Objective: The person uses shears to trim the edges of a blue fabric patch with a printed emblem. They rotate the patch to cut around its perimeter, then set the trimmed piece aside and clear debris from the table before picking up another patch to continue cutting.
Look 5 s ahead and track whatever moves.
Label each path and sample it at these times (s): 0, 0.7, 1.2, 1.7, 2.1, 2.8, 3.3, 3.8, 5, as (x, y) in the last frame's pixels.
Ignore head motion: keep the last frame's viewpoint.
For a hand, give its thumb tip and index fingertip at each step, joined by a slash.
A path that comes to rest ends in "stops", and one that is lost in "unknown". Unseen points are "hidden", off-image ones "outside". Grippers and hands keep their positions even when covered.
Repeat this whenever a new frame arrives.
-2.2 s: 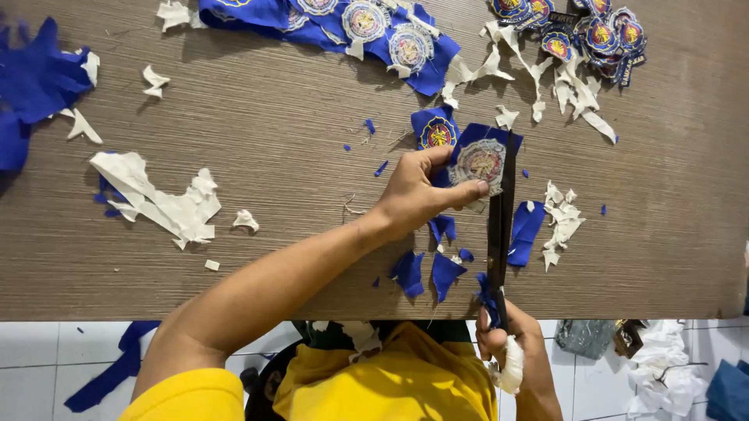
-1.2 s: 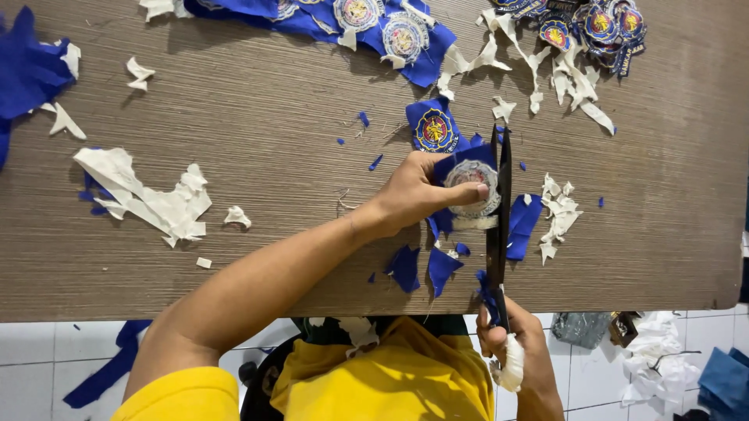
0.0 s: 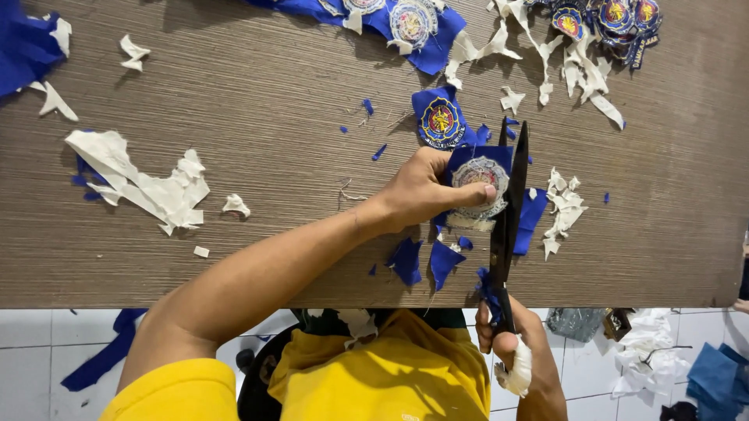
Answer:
blue fabric emblem patch with white backing: (480, 185) (478, 184) (484, 202) (481, 166) (480, 178) (482, 179) (483, 191) (485, 192) (477, 201)
left hand: (493, 193)/(482, 197) (493, 183)/(484, 187) (496, 196)/(488, 204) (487, 188)/(485, 159) (488, 193)/(492, 173) (492, 192)/(491, 178) (496, 196)/(490, 201) (495, 195)/(492, 202) (492, 205)/(482, 211)
right hand: (515, 338)/(481, 322) (504, 331)/(483, 321) (499, 328)/(486, 324) (519, 341)/(486, 322) (525, 346)/(484, 326) (512, 337)/(488, 328) (512, 336)/(483, 321) (511, 330)/(487, 324) (517, 358)/(487, 341)

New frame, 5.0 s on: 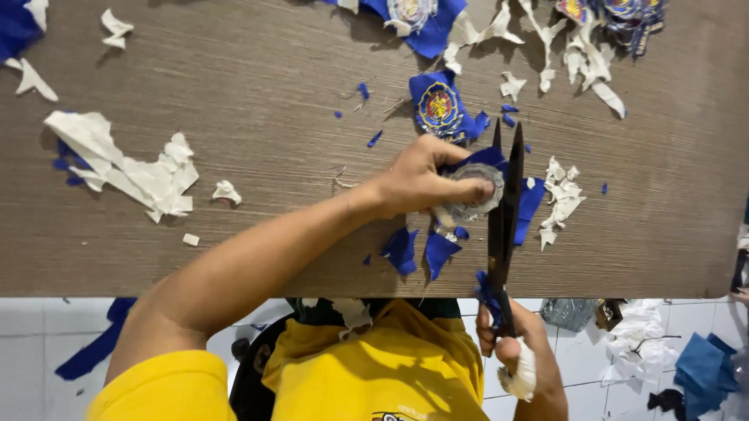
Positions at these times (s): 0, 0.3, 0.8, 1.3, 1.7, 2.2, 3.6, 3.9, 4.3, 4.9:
large black shears: (500, 253) (496, 243) (501, 250) (502, 267) (503, 261) (500, 258) (497, 259) (495, 257) (503, 250) (604, 200)
blue fabric emblem patch with white backing: (474, 188) (478, 185) (473, 189) (462, 202) (469, 210) (476, 211) (473, 215) (473, 214) (483, 206) (491, 237)
left hand: (489, 193)/(479, 198) (492, 185)/(489, 192) (488, 193)/(470, 200) (478, 210)/(431, 196) (487, 206)/(447, 212) (492, 201)/(465, 218) (494, 204)/(451, 219) (494, 203)/(466, 225) (495, 203)/(490, 215) (483, 241)/(492, 235)
right hand: (512, 347)/(481, 330) (496, 332)/(474, 316) (492, 313)/(483, 321) (511, 348)/(504, 346) (519, 349)/(491, 332) (503, 339)/(480, 320) (501, 340)/(475, 318) (495, 334)/(473, 318) (478, 303)/(479, 308) (512, 241)/(535, 250)

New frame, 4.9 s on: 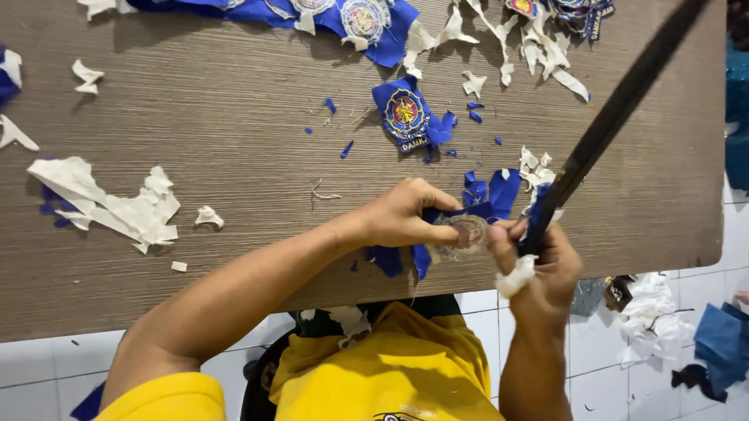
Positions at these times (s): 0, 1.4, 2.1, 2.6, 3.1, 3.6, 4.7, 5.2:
large black shears: (568, 181) (504, 259) (483, 241) (476, 239) (475, 237) (473, 232) (478, 235) (479, 234)
blue fabric emblem patch with white backing: (466, 230) (438, 126) (443, 151) (437, 151) (437, 151) (435, 150) (444, 171) (446, 174)
left hand: (459, 235)/(467, 228) (434, 147)/(431, 129) (443, 166)/(441, 151) (452, 177)/(445, 164) (453, 177)/(444, 163) (450, 171)/(444, 161) (461, 190)/(463, 197) (463, 191)/(467, 198)
right hand: (487, 232)/(511, 237) (526, 331)/(481, 320) (480, 294)/(479, 306) (493, 318)/(471, 309) (473, 288)/(469, 305) (476, 303)/(465, 304) (489, 312)/(463, 298) (486, 311)/(460, 298)

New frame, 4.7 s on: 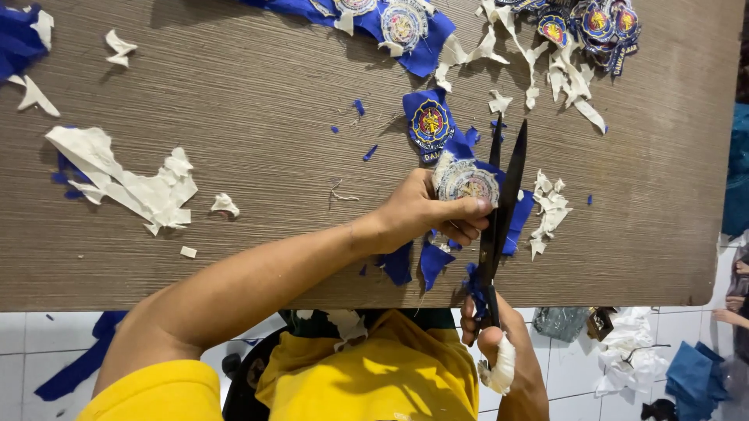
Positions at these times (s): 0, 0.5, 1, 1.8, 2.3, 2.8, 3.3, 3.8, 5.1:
blue fabric emblem patch with white backing: (469, 186) (471, 189) (471, 188) (466, 193) (471, 178) (467, 186) (467, 196) (466, 190) (470, 206)
left hand: (486, 207)/(484, 214) (488, 209)/(488, 215) (488, 212)/(485, 217) (481, 221)/(465, 223) (482, 203)/(486, 188) (486, 209)/(481, 200) (487, 211)/(473, 218) (485, 210)/(473, 212) (486, 212)/(468, 210)
right hand: (497, 331)/(467, 314) (495, 330)/(464, 314) (496, 331)/(467, 317) (504, 344)/(482, 335) (502, 343)/(473, 331) (489, 334)/(464, 321) (489, 334)/(455, 318) (492, 337)/(464, 321) (490, 336)/(466, 322)

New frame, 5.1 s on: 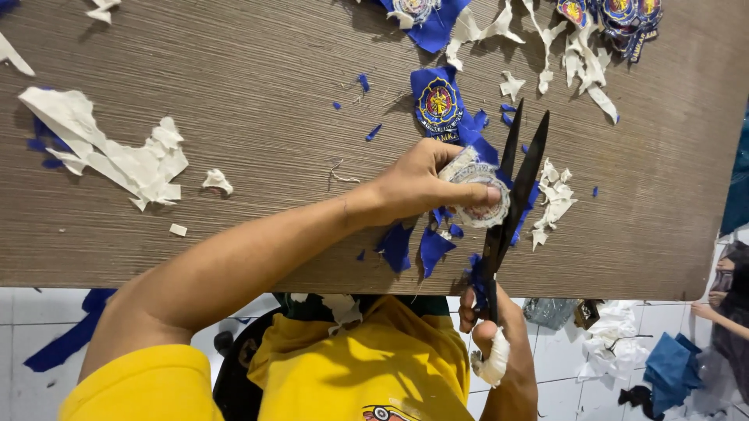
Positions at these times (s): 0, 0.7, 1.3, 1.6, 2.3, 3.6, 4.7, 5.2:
blue fabric emblem patch with white backing: (480, 193) (475, 193) (469, 169) (464, 146) (493, 152) (491, 164) (485, 187) (488, 180)
left hand: (497, 200)/(477, 197) (496, 195)/(482, 198) (489, 182)/(496, 168) (485, 160)/(474, 111) (490, 173)/(488, 162) (492, 189)/(476, 169) (495, 199)/(481, 200) (494, 199)/(484, 199)
right hand: (493, 327)/(466, 310) (483, 326)/(466, 310) (480, 298)/(471, 305) (475, 300)/(471, 310) (478, 321)/(471, 312) (505, 329)/(463, 304) (507, 336)/(468, 313) (502, 330)/(472, 318)

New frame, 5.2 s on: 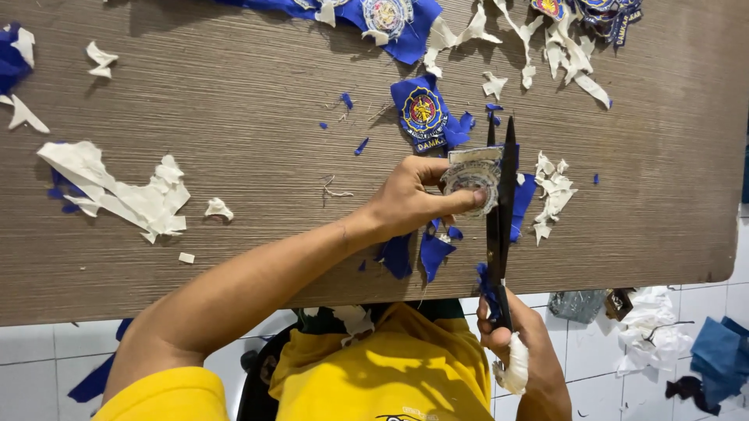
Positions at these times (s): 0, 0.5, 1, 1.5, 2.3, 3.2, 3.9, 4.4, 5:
blue fabric emblem patch with white backing: (474, 182) (469, 182) (464, 187) (468, 201) (464, 200) (462, 192) (493, 216) (499, 213) (497, 208)
left hand: (481, 201)/(474, 201) (478, 197)/(466, 203) (472, 197)/(442, 203) (478, 199)/(466, 200) (481, 192)/(433, 201) (477, 183)/(479, 175) (478, 192)/(472, 189) (479, 198)/(476, 188) (474, 202)/(467, 200)
right hand: (506, 329)/(480, 319) (501, 332)/(483, 324) (501, 334)/(486, 326) (503, 340)/(482, 325) (498, 328)/(483, 319) (487, 323)/(484, 323) (494, 333)/(472, 315) (486, 326)/(468, 312) (491, 334)/(467, 319)

